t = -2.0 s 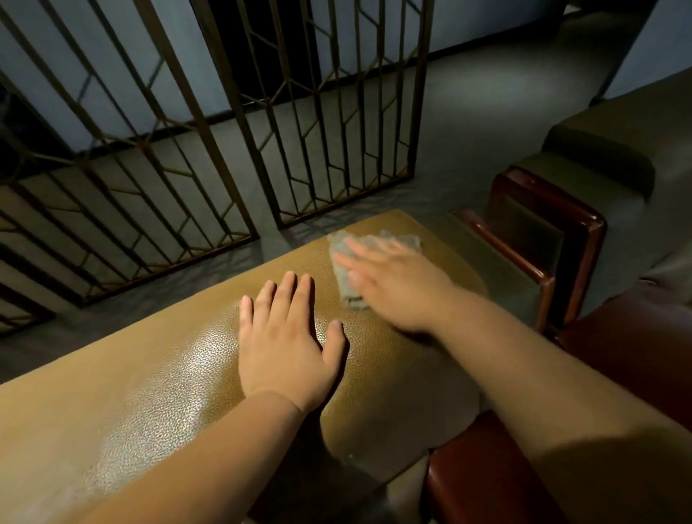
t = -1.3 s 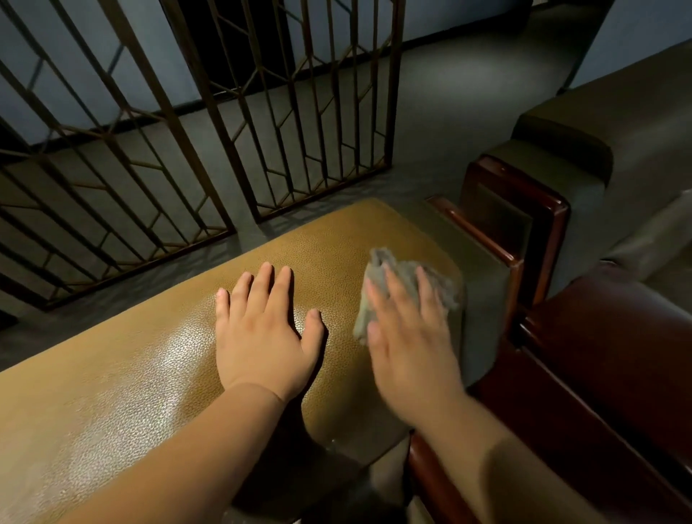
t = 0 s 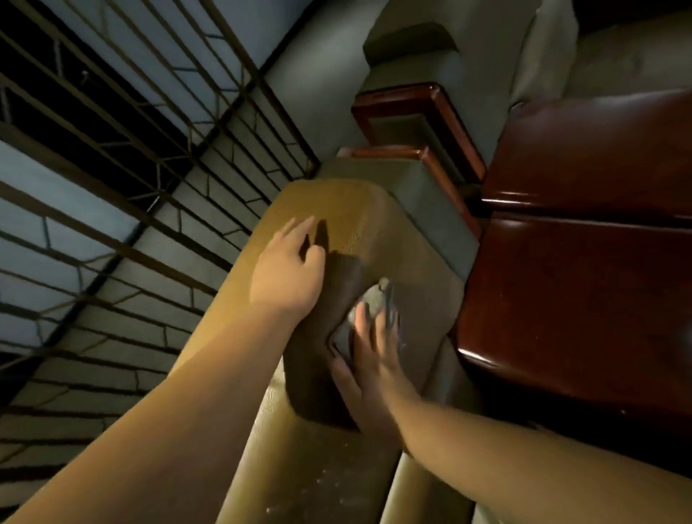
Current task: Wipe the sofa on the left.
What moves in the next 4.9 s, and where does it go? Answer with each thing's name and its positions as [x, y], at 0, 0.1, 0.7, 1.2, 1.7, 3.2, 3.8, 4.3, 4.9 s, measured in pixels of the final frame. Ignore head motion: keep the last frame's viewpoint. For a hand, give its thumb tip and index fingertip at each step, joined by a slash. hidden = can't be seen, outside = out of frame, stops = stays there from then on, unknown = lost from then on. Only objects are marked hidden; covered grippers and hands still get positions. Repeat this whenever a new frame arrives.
small gray cleaning cloth: [368, 318] [386, 268] [443, 279] [423, 312] [386, 308] [364, 297] [298, 419] [347, 419] [421, 354]
left hand: [318, 244]/[310, 212] [351, 244]/[334, 206] [349, 245]/[331, 207] [348, 245]/[330, 207] [349, 246]/[330, 207] [247, 375]/[252, 333] [258, 379]/[250, 331] [265, 373]/[257, 332] [292, 361]/[266, 315]
right hand: [331, 350]/[361, 300] [368, 284]/[390, 248] [423, 268]/[448, 260] [394, 323]/[421, 299] [358, 338]/[378, 296] [328, 307]/[356, 269] [266, 480]/[277, 408] [331, 443]/[352, 389] [389, 355]/[428, 334]

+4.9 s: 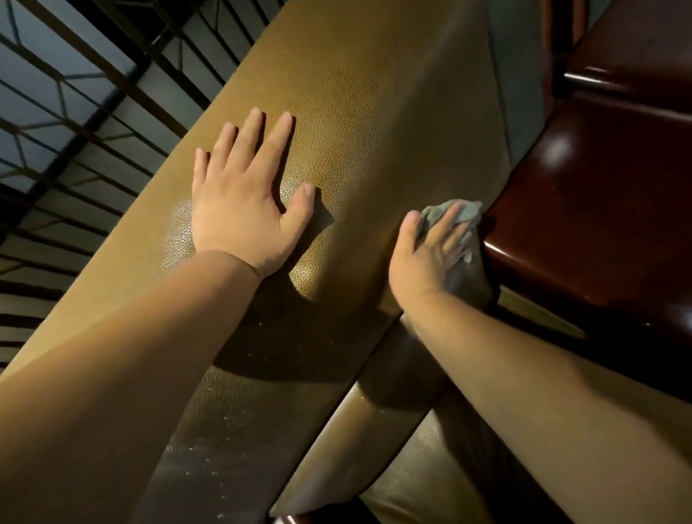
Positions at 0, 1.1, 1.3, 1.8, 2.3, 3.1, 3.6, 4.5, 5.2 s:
small gray cleaning cloth: [450, 225] [368, 195] [397, 167] [278, 288] [248, 327] [249, 376] [285, 384] [337, 366] [239, 379]
left hand: [306, 177]/[281, 113] [303, 179]/[288, 119] [297, 177]/[287, 121] [225, 214]/[246, 173] [175, 328]/[164, 266] [195, 331]/[156, 263] [204, 342]/[172, 270] [201, 344]/[171, 269] [203, 339]/[172, 268]
right hand: [415, 215]/[461, 208] [336, 241]/[367, 180] [352, 183]/[400, 149] [223, 347]/[264, 260] [226, 408]/[220, 325] [200, 434]/[248, 351] [246, 429]/[284, 362] [306, 392]/[345, 345] [185, 426]/[247, 350]

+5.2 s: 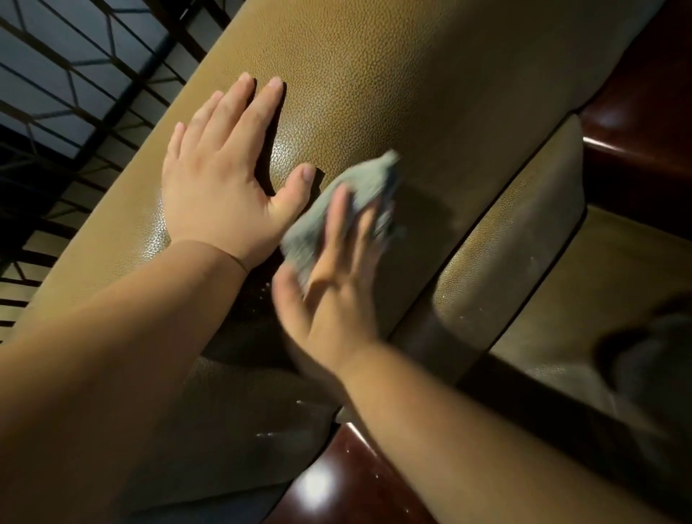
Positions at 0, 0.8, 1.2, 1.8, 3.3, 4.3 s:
small gray cleaning cloth: [341, 214] [273, 287] [271, 271] [254, 398] [434, 283] [153, 442]
left hand: [304, 159]/[268, 82] [153, 353]/[133, 282] [150, 356]/[126, 285] [165, 360]/[123, 287] [190, 369]/[152, 304] [84, 460]/[85, 385]
right hand: [286, 252]/[345, 191] [207, 341]/[276, 266] [212, 329]/[273, 253] [222, 451]/[234, 382] [394, 290]/[450, 267] [102, 502]/[142, 423]

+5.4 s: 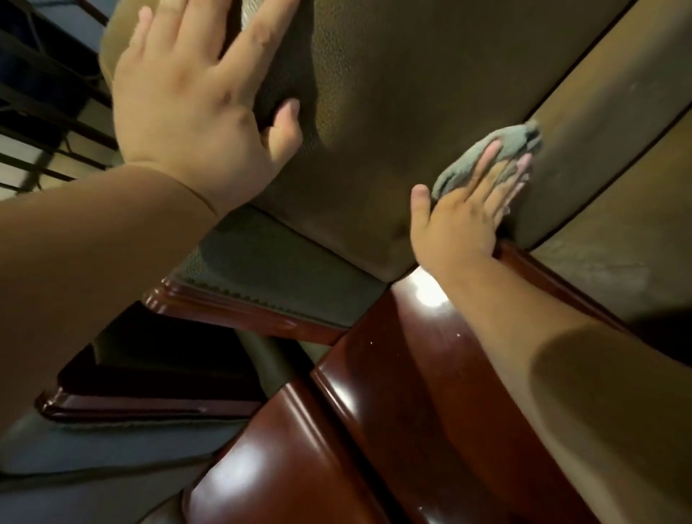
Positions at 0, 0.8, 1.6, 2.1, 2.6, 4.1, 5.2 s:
small gray cleaning cloth: [489, 160] [466, 246] [630, 178] [606, 175] [601, 174] [640, 120] [652, 144]
left hand: [290, 92]/outside [353, 157]/[297, 40] [514, 143]/[541, 62] [507, 161]/[548, 88] [508, 152]/[549, 86] [554, 160]/[583, 85] [642, 105]/[688, 16]
right hand: [421, 183]/[494, 166] [415, 279]/[463, 222] [585, 156]/[608, 163] [574, 188]/[588, 160] [580, 156]/[601, 164] [616, 132]/[629, 105] [613, 147]/[658, 121]

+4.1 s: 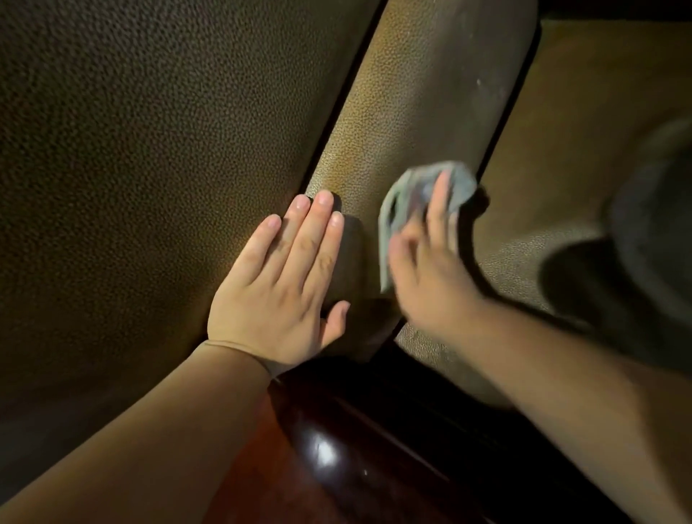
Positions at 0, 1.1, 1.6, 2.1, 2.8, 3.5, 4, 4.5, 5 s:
small gray cleaning cloth: [422, 207] [453, 219] [479, 124] [512, 43] [487, 102] outside [542, 21] outside [525, 128]
left hand: [338, 284]/[324, 203] [415, 195]/[418, 94] [409, 193]/[418, 104] [409, 196]/[416, 103] [410, 198]/[410, 94] [460, 99]/outside stops
right hand: [396, 234]/[411, 186] [413, 234]/[453, 189] [455, 136]/[470, 91] [510, 18]/outside [472, 103]/[494, 71] outside outside outside [528, 94]/[514, 97]

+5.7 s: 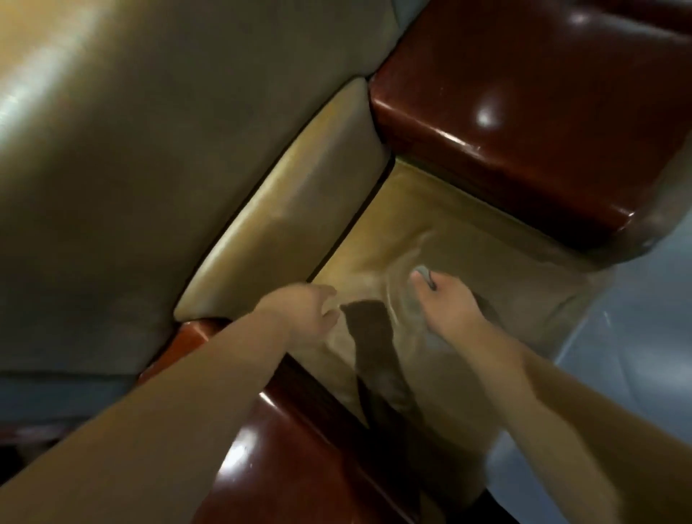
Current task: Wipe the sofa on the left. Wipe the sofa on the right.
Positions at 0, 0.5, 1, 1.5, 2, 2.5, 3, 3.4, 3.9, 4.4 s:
small gray cleaning cloth: [426, 283] outside outside hidden hidden hidden hidden hidden outside outside
left hand: [337, 308]/[333, 282] [416, 487]/[408, 422] outside unknown
right hand: [414, 273]/[422, 299] [576, 498]/outside outside unknown

